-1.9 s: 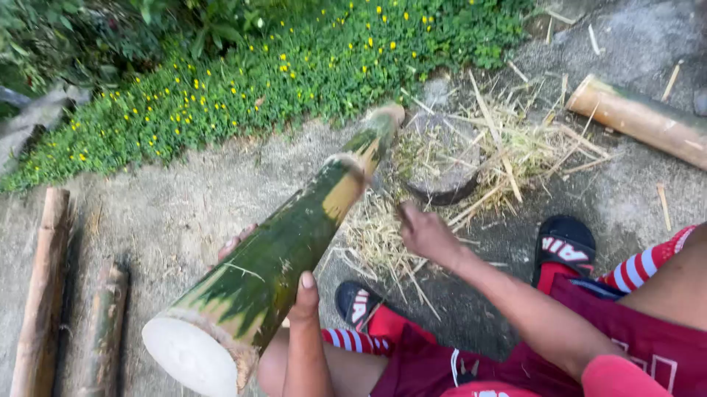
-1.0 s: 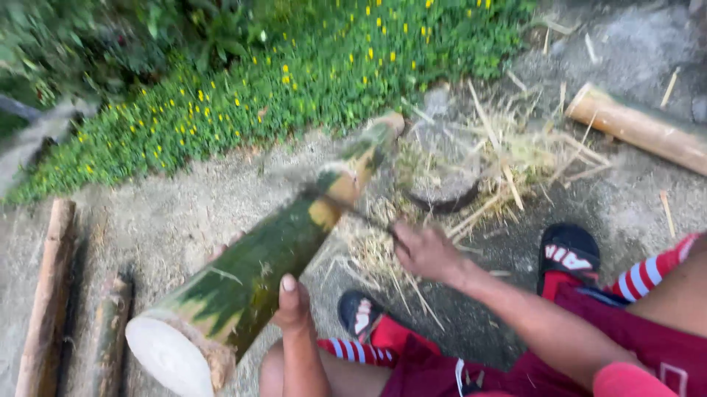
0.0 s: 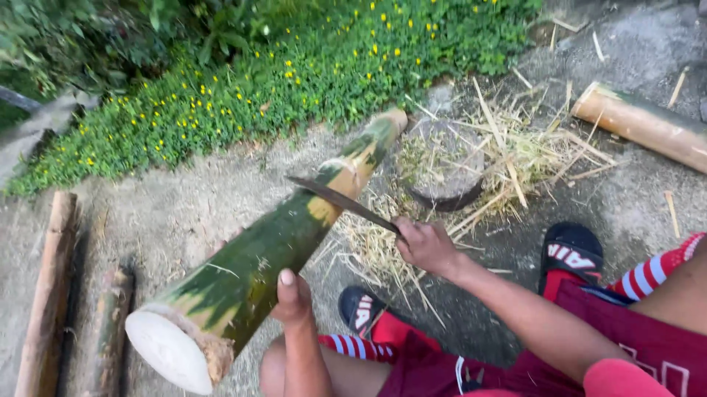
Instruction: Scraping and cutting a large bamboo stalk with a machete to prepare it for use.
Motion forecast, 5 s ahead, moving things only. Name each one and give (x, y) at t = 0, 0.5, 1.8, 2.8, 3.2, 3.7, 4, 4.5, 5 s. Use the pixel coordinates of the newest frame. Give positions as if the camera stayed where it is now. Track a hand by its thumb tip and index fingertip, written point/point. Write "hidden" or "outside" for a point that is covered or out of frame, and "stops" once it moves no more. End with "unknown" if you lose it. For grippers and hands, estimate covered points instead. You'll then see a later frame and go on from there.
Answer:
thick green bamboo stalk, partly scraped: (276, 241) (281, 245) (294, 241) (288, 241) (287, 241) (290, 244) (287, 244) (282, 242) (287, 239)
machete: (348, 204) (408, 196) (353, 218) (380, 195) (378, 186) (384, 199) (363, 197) (386, 171) (417, 206)
left hand: (284, 275)/(210, 254) (292, 278)/(214, 253) (309, 296)/(215, 261) (300, 299)/(219, 257) (298, 299)/(207, 259) (299, 295)/(207, 260) (300, 295)/(209, 263) (293, 287)/(210, 250) (300, 289)/(210, 249)
right hand: (404, 236)/(399, 220) (427, 224)/(428, 212) (398, 245)/(396, 244) (410, 244)/(403, 236) (414, 232)/(411, 225) (409, 239)/(402, 228) (407, 238)/(405, 231) (419, 212)/(417, 203) (419, 224)/(414, 215)

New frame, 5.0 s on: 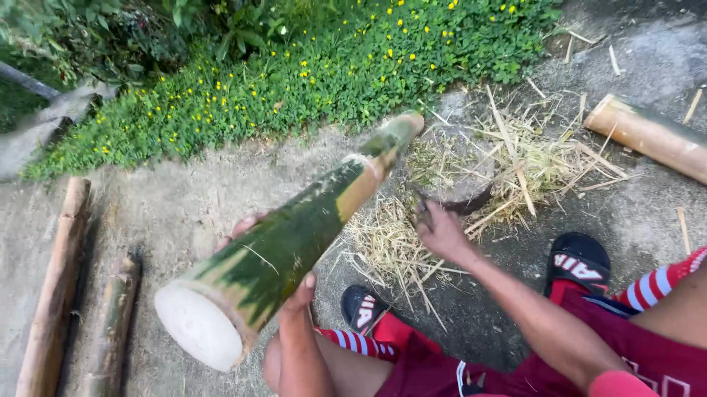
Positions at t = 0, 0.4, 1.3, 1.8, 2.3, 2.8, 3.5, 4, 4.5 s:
thick green bamboo stalk, partly scraped: (298, 230) (308, 230) (319, 233) (313, 231) (316, 232) stops
machete: (422, 206) (351, 210) (378, 205) (371, 190) (399, 197) (360, 218) (392, 187) (368, 208) (345, 225)
left hand: (311, 280)/(223, 238) (327, 280)/(248, 226) (339, 292)/(253, 245) (329, 284)/(245, 241) (336, 288)/(253, 243) (331, 286)/(245, 244) (327, 290)/(243, 248) (330, 289)/(242, 250) (334, 290)/(246, 247)
right hand: (424, 224)/(419, 215) (404, 250)/(403, 246) (407, 252)/(406, 252) (417, 248)/(414, 238) (417, 238)/(414, 237) (413, 256)/(405, 249) (422, 234)/(420, 228) (413, 249)/(410, 244) (405, 256)/(402, 254)

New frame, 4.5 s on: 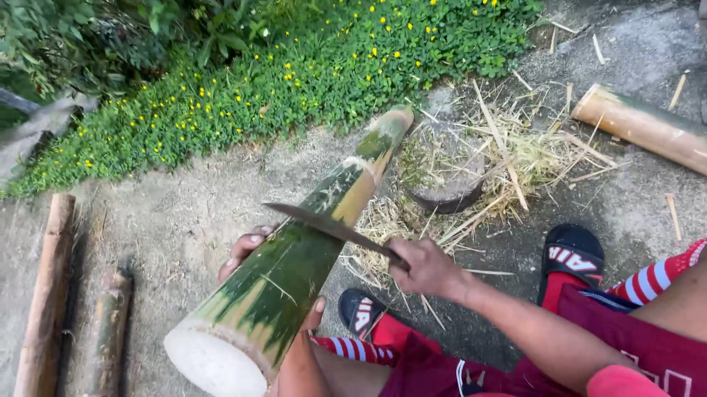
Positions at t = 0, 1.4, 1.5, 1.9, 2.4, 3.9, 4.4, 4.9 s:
thick green bamboo stalk, partly scraped: (302, 246) (263, 227) (240, 204) (283, 215) (317, 213) (306, 205) (293, 219) (294, 222)
machete: (337, 229) (415, 204) (420, 191) (388, 152) (341, 173) (384, 171) (340, 183) (323, 201)
left hand: (325, 300)/(233, 260) (279, 269)/(212, 238) (245, 239)/(187, 226) (295, 255)/(206, 202) (342, 237)/(250, 209) (319, 254)/(230, 218) (304, 258)/(219, 224) (309, 260)/(218, 236)
right hand: (399, 259)/(395, 257) (423, 219)/(417, 210) (427, 208)/(436, 187) (418, 210)/(417, 190) (395, 222)/(393, 217) (406, 205)/(406, 211) (403, 211)/(407, 214) (399, 229)/(398, 217)

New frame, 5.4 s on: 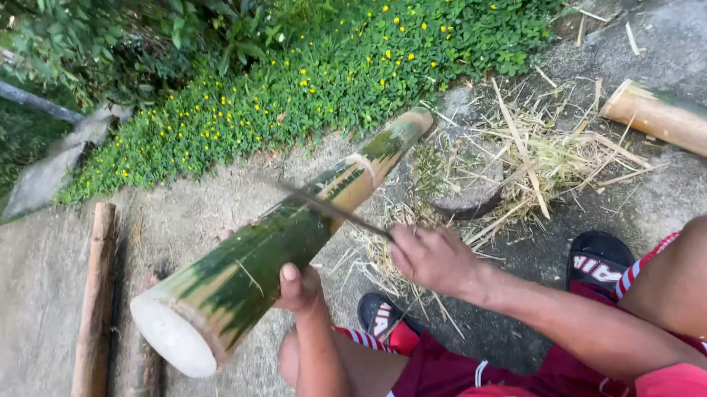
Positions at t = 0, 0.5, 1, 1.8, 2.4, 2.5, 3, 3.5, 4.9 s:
thick green bamboo stalk, partly scraped: (292, 233) (293, 245) (290, 251) (292, 248) (296, 242) (295, 229) (291, 240) (285, 244) (283, 245)
machete: (334, 210) (366, 179) (321, 231) (370, 177) (327, 219) (319, 207) (352, 200) (351, 194) (347, 200)
left hand: (290, 271)/(213, 258) (296, 283)/(219, 260) (297, 281)/(222, 260) (297, 282)/(221, 263) (295, 268)/(232, 258) (296, 270)/(251, 255) (299, 268)/(220, 263) (290, 271)/(216, 262) (285, 275)/(212, 259)
right hand: (396, 244)/(402, 238) (413, 215)/(418, 219) (394, 251)/(397, 245) (414, 213)/(419, 210) (394, 244)/(395, 236) (389, 247)/(391, 237) (396, 240)/(400, 241) (400, 232)/(403, 230) (402, 222)/(405, 226)

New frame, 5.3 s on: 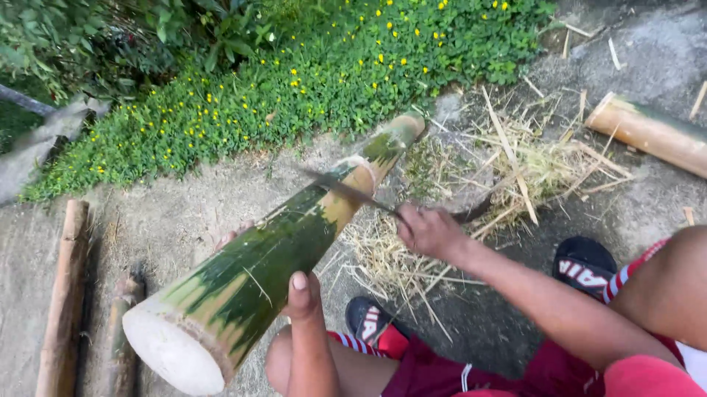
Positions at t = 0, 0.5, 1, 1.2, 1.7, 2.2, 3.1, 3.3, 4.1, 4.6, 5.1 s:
thick green bamboo stalk, partly scraped: (285, 243) (284, 248) (285, 242) (277, 246) (282, 225) (292, 228) (293, 227) (297, 228) (296, 234) (298, 226) (290, 229)
machete: (356, 194) (382, 171) (367, 185) (426, 222) (401, 203) (318, 205) (327, 189) (345, 181) (336, 199) (365, 195) (356, 173)
left hand: (296, 276)/(213, 252) (290, 282)/(212, 252) (286, 281)/(209, 258) (283, 279)/(208, 254) (275, 260)/(242, 245) (299, 258)/(283, 255) (291, 259)/(260, 244) (292, 260)/(249, 252) (298, 265)/(237, 243) (292, 255)/(246, 250) (281, 258)/(248, 246)
right hand: (403, 217)/(403, 210) (417, 202)/(416, 207) (406, 212)/(410, 218) (436, 210)/(436, 221) (402, 225)/(400, 211) (386, 243)/(387, 241) (391, 238)/(396, 240) (395, 223)/(398, 228) (392, 234)/(396, 235) (393, 227)/(396, 230) (401, 215)/(401, 217)

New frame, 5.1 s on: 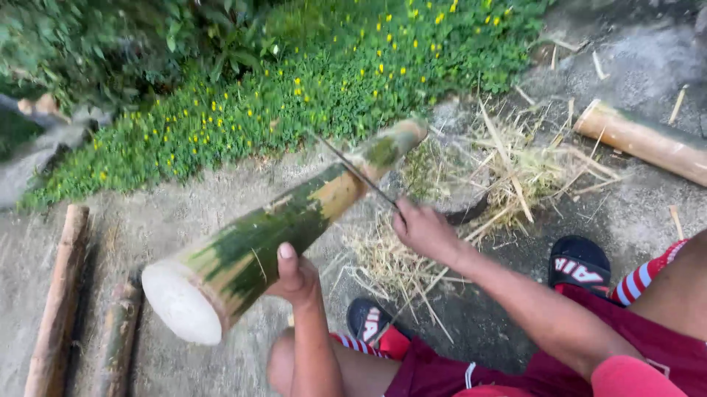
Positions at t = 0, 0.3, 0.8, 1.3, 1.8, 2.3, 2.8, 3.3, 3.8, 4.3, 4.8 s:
thick green bamboo stalk, partly scraped: (292, 223) (294, 224) (290, 228) (294, 227) (296, 223) (299, 224) (295, 226) (297, 225) (300, 234) (296, 228) (292, 230)
machete: (356, 171) (369, 169) (393, 191) (331, 203) (353, 179) (387, 183) (375, 178) (348, 197) (371, 169) (343, 204) (373, 172)
left hand: (283, 250)/(250, 239) (290, 253)/(264, 241) (285, 255)/(259, 243) (294, 264)/(279, 246) (300, 255)/(284, 237) (308, 256)/(285, 247) (298, 258)/(285, 241) (304, 265)/(281, 244) (311, 261)/(294, 248) (310, 259)/(251, 218) (299, 266)/(225, 224)
right hand: (399, 212)/(399, 214) (408, 210)/(410, 216) (415, 217)/(418, 223) (391, 237)/(393, 231) (404, 225)/(406, 226) (403, 225)/(405, 228) (412, 217)/(414, 223) (405, 225)/(407, 220) (414, 216)/(416, 216) (401, 228)/(407, 231) (419, 216)/(424, 215)

